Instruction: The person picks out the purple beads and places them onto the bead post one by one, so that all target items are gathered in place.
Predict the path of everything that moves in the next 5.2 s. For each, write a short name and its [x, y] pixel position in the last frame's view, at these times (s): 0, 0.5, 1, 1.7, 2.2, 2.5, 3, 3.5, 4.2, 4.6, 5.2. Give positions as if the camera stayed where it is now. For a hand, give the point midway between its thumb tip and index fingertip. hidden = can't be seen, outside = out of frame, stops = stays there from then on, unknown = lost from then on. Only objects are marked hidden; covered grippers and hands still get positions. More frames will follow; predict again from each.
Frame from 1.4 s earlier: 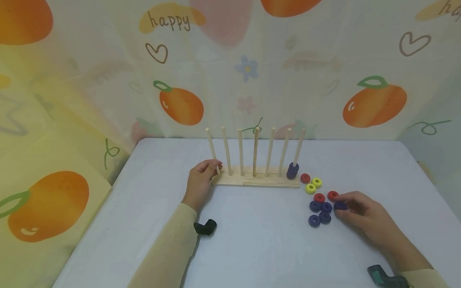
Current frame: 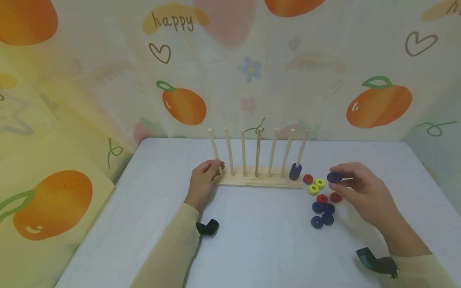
purple bead: [334, 178] [331, 164] [319, 150] [309, 134] [307, 130] [308, 129] [307, 133] [297, 163] stops
right hand: [324, 178] [322, 165] [310, 151] [300, 135] [299, 130] [298, 129] [298, 134] [296, 138] [302, 139] [316, 139] [332, 162]

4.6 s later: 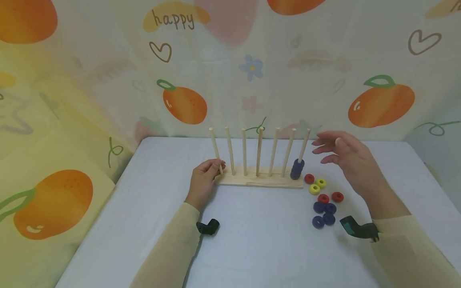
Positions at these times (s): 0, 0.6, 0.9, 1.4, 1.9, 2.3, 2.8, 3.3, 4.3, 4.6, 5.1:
purple bead: [331, 209] [331, 209] [331, 209] [331, 209] [331, 209] [331, 209] [331, 209] [331, 208] [334, 198] [335, 195] [327, 182]
right hand: [318, 139] [334, 162] [337, 177] [336, 191] [326, 199] [323, 207] [321, 209] [322, 208] [325, 198] [325, 195] [319, 182]

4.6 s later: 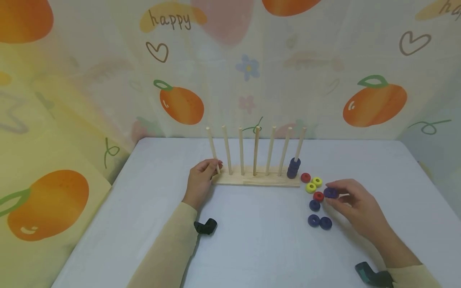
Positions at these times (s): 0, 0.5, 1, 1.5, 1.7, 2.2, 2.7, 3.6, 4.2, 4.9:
purple bead: [331, 193] [323, 180] [319, 160] [309, 141] [306, 136] [304, 129] [304, 128] [296, 157] stops
right hand: [321, 193] [315, 181] [309, 161] [301, 142] [298, 137] [296, 131] [296, 129] [295, 135] [302, 134] [323, 138]

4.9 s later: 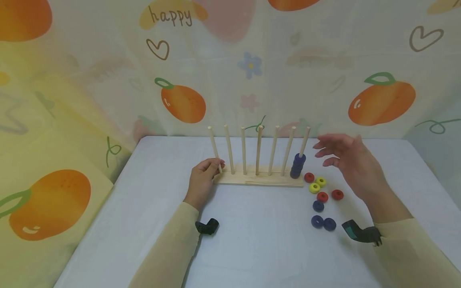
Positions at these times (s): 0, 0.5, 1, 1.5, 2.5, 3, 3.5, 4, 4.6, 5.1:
purple bead: [329, 224] [329, 224] [329, 224] [329, 224] [330, 221] [330, 219] [329, 218] [332, 218] [333, 216] [335, 212]
right hand: [328, 138] [335, 157] [340, 177] [335, 193] [320, 215] [320, 218] [320, 217] [321, 216] [323, 215] [324, 213]

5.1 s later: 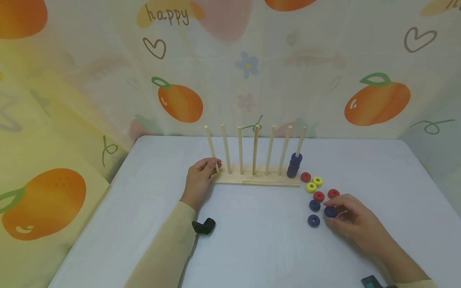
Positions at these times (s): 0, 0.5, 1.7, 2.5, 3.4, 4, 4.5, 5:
purple bead: [331, 211] [329, 207] [325, 172] [315, 151] [306, 128] [304, 127] [302, 136] [298, 151]
right hand: [321, 213] [320, 208] [315, 174] [307, 152] [298, 129] [296, 128] [294, 138] [294, 140]

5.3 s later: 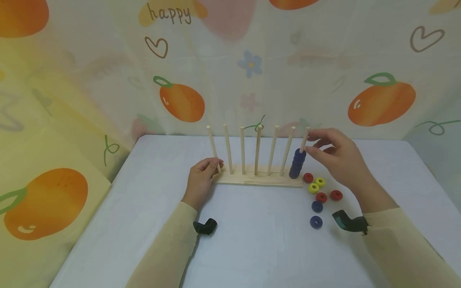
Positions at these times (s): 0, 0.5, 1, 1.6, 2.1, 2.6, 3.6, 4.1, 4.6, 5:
right hand: [302, 141] [316, 141] [328, 152] [329, 173] [328, 187] [316, 198] [309, 212] [310, 211] [311, 209] [312, 207]

